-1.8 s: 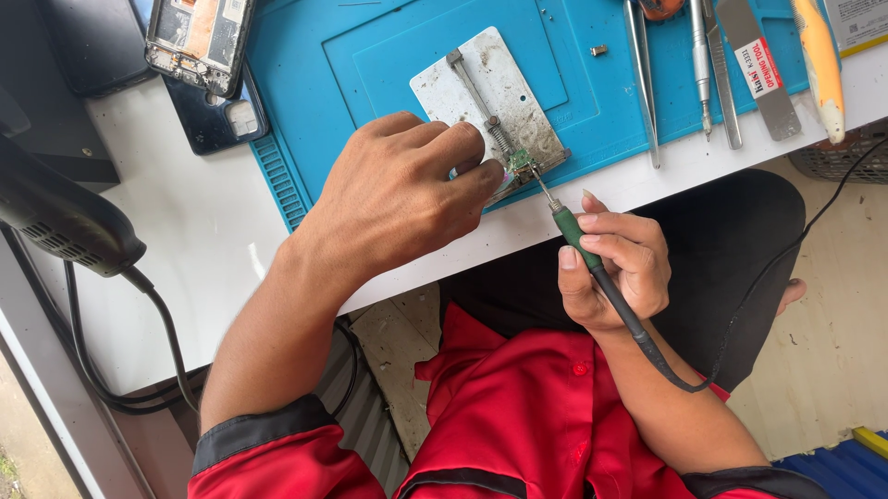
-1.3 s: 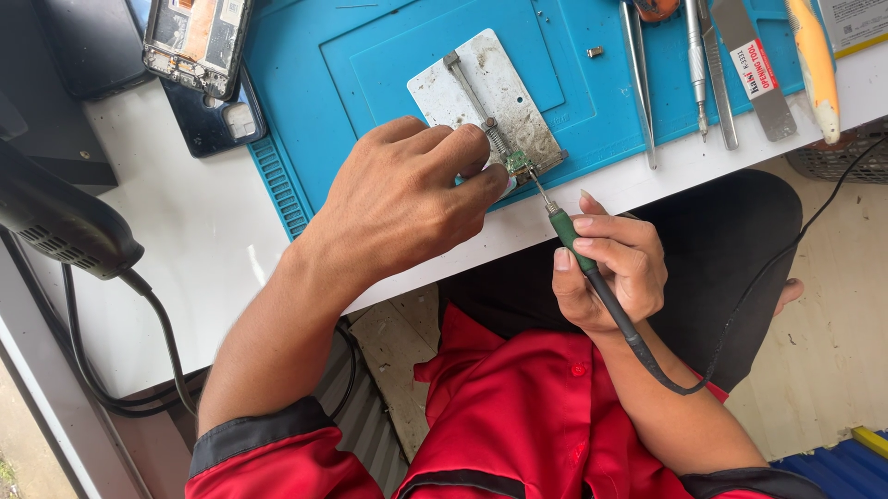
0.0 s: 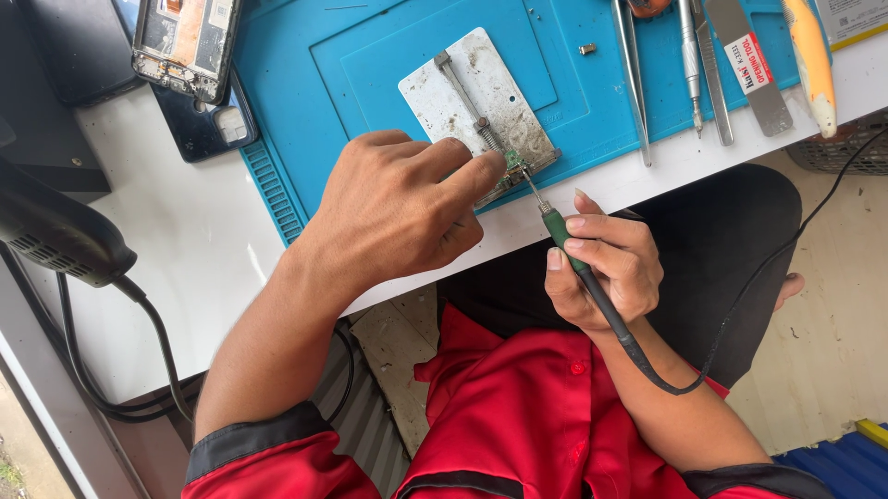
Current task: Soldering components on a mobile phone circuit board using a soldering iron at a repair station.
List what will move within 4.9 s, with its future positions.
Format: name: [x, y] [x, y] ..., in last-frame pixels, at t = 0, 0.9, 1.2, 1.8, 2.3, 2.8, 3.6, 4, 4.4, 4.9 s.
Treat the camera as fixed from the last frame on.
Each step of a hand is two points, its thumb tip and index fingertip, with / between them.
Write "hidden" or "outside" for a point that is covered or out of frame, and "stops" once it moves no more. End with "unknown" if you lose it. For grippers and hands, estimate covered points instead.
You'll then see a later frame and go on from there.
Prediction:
left hand: [453, 192]/[483, 171] [474, 172]/[462, 193] [473, 180]/[462, 200] [483, 172]/[464, 202] [490, 177]/[468, 201] [488, 171]/[467, 199] [475, 174]/[462, 198] [489, 173]/[466, 201] [491, 171]/[473, 198] [494, 180]/[478, 196]

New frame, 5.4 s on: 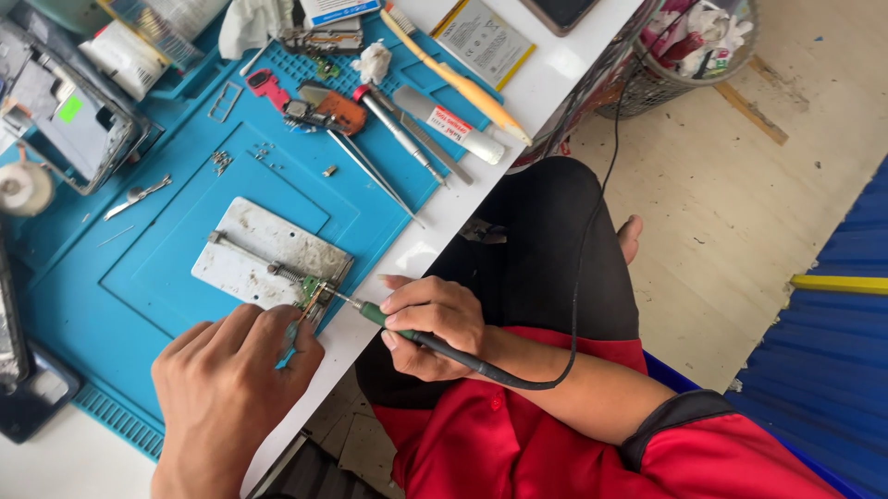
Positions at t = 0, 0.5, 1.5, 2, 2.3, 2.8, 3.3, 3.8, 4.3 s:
left hand: [300, 314]/[290, 330] [296, 312]/[291, 315] [289, 317]/[276, 320] [281, 319]/[281, 329] [282, 315]/[278, 327] [276, 323]/[278, 335] [270, 323]/[271, 341] [279, 315]/[276, 336] [274, 317]/[281, 330]
right hand: [385, 335]/[387, 319] [386, 333]/[388, 318] [382, 335]/[388, 320] [382, 335]/[389, 321] [382, 335]/[388, 320] [384, 334]/[392, 320] [399, 328]/[405, 312] [390, 331]/[398, 313] [387, 330]/[394, 315]

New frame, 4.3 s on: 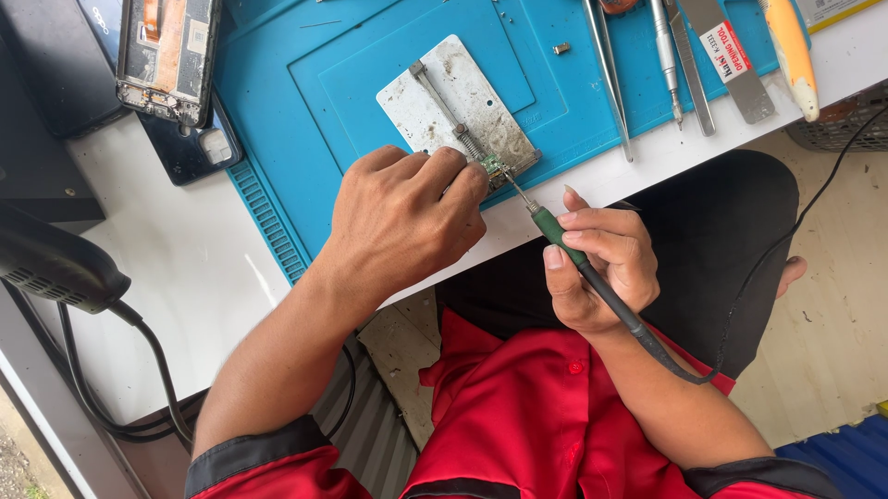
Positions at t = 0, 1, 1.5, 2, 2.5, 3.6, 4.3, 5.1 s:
left hand: [452, 181]/[457, 197] [450, 183]/[453, 197] [453, 186]/[449, 198] [451, 190]/[450, 199] [448, 186]/[449, 198] [461, 187]/[455, 206] [463, 199]/[466, 210] [463, 190]/[460, 205]

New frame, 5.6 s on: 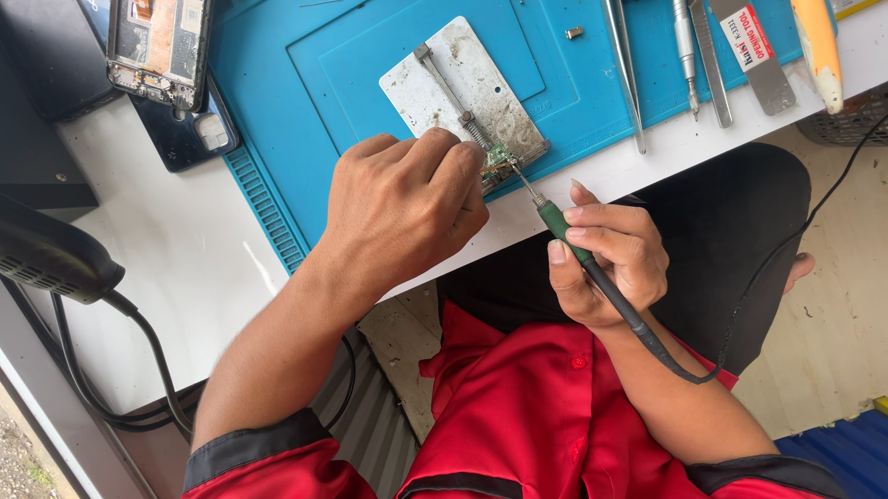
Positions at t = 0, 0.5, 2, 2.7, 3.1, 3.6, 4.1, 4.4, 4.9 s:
left hand: [464, 162]/[458, 177] [463, 155]/[456, 165] [465, 187]/[463, 193] [470, 169]/[463, 176] [462, 159]/[456, 174] [467, 170]/[460, 177] [467, 179]/[464, 192] [474, 183]/[465, 200] [478, 185]/[470, 195]

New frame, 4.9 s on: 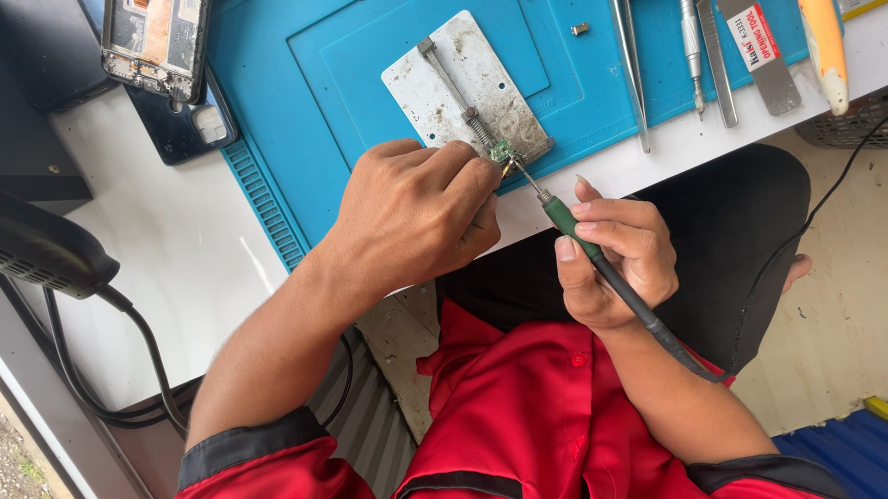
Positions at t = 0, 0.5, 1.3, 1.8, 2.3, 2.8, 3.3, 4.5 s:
left hand: [482, 181]/[474, 192] [480, 178]/[475, 191] [482, 176]/[477, 185] [479, 179]/[480, 186] [472, 170]/[468, 179] [470, 165]/[464, 172] [465, 159]/[460, 171] [477, 165]/[469, 178]
right hand: [568, 241]/[585, 229] [568, 241]/[586, 229] [568, 239]/[582, 227] [568, 241]/[583, 230] [567, 240]/[582, 229] [565, 239]/[580, 229] [564, 238]/[579, 227] [586, 236]/[600, 225]

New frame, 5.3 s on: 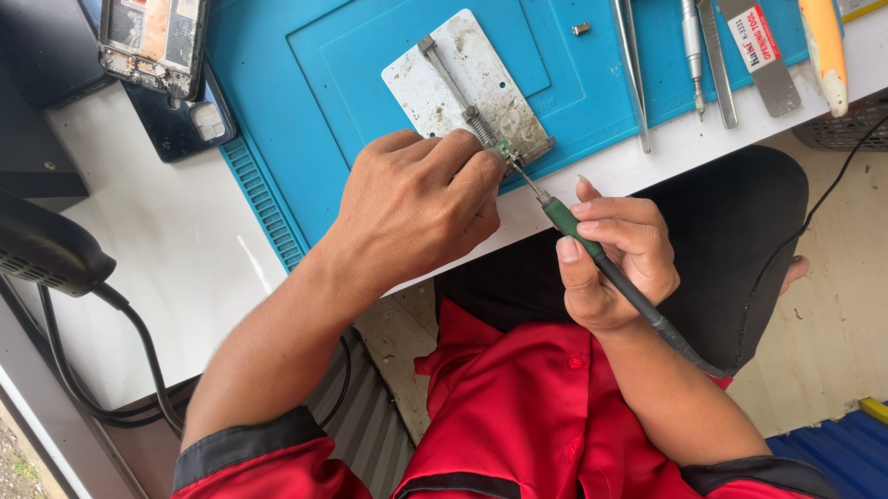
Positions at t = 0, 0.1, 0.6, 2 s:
left hand: [477, 166]/[473, 184] [477, 163]/[476, 183] [478, 164]/[487, 174] [475, 170]/[456, 198]

